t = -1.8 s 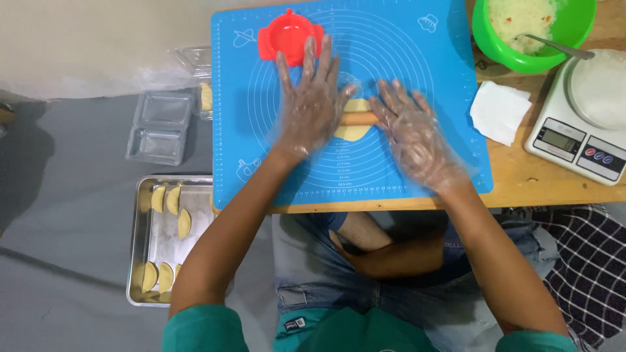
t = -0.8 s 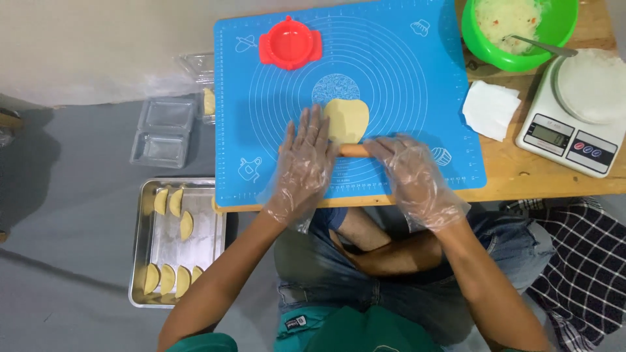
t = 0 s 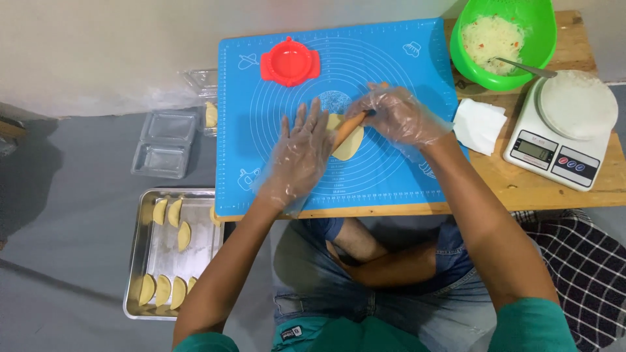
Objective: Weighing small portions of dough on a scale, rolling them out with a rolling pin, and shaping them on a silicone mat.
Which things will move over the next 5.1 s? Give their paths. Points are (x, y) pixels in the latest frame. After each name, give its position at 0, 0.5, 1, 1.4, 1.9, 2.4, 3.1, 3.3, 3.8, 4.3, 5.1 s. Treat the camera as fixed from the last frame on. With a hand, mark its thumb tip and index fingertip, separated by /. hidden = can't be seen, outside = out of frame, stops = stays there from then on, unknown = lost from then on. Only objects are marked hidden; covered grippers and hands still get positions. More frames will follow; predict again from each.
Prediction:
wooden rolling pin: (348, 126) (341, 128) (345, 138) (361, 139) (370, 145) (362, 152) (349, 127) (347, 119) (348, 97) (349, 89) (360, 92)
flat round piece of dough: (344, 137) (344, 137) (344, 137) (344, 137) (344, 137) (344, 137) (344, 137) (344, 137) (344, 137) (349, 130) (356, 131)
left hand: (331, 135)/(326, 109) (329, 165)/(334, 139) (351, 164)/(328, 133) (386, 177)/(352, 144) (386, 190)/(369, 159) (339, 167)/(343, 139) (345, 103)/(331, 75) (349, 89)/(337, 59) (353, 56)/(336, 50) (351, 114)/(356, 100) (367, 106)/(362, 96)
right hand: (362, 120)/(352, 111) (351, 91)/(334, 93) (326, 99)/(324, 78) (358, 113)/(338, 89) (374, 122)/(360, 97) (388, 158)/(383, 144) (360, 116)/(374, 92) (363, 96)/(375, 70) (364, 63)/(371, 57) (372, 85)/(374, 80) (360, 141)/(364, 131)

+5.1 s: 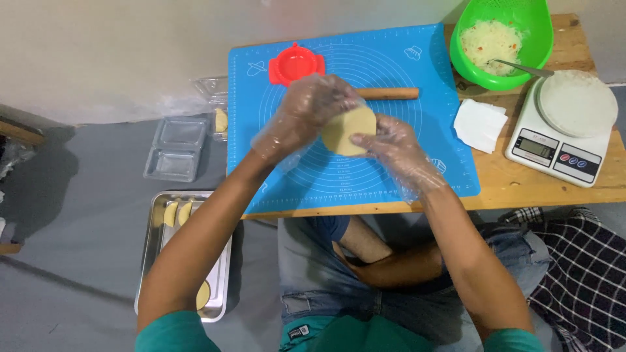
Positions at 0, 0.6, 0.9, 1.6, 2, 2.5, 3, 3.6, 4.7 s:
wooden rolling pin: (359, 94) (359, 94) (346, 89) (347, 128) (345, 142) (341, 153) (337, 161) (356, 131) (371, 100)
left hand: (360, 107)/(356, 97) (329, 125)/(331, 118) (323, 120)/(320, 113) (362, 82)/(360, 75) (367, 98)/(365, 82) (361, 118)/(359, 89) (341, 123)/(339, 100) (362, 101)/(355, 78) (363, 60)/(349, 70)
right hand: (356, 141)/(360, 131) (360, 129)/(365, 119) (372, 95)/(375, 84) (371, 139)/(365, 119) (374, 162)/(363, 138) (376, 184)/(358, 157) (367, 181)/(356, 162) (363, 130)/(382, 104) (386, 72)/(392, 77)

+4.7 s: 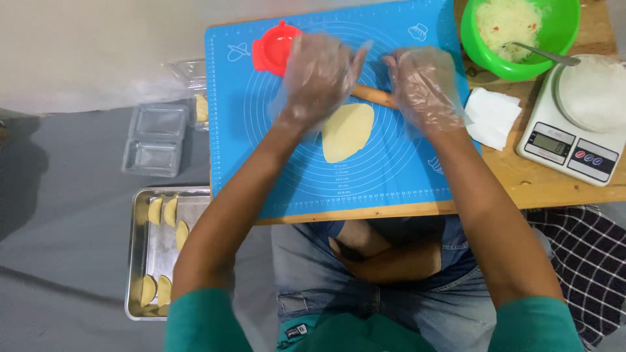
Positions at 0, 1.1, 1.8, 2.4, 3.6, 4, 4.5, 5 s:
wooden rolling pin: (372, 95) (374, 88) (374, 88) (354, 94) (338, 139) (336, 151) (346, 112) (351, 121)
flat round piece of dough: (347, 132) (351, 139) (340, 122) stops
left hand: (364, 46)/(347, 58) (353, 149)/(343, 125) (325, 117)/(326, 106) (311, 81)/(307, 73) (338, 102)/(335, 66) (321, 116)/(316, 86) (338, 105)/(321, 74) (347, 131)/(335, 95)
right hand: (389, 58)/(396, 64) (353, 124)/(352, 123) (361, 120)/(362, 107) (381, 103)/(379, 89) (374, 168)/(355, 141) (363, 164)/(349, 150) (360, 108)/(367, 94) (354, 75)/(338, 61)

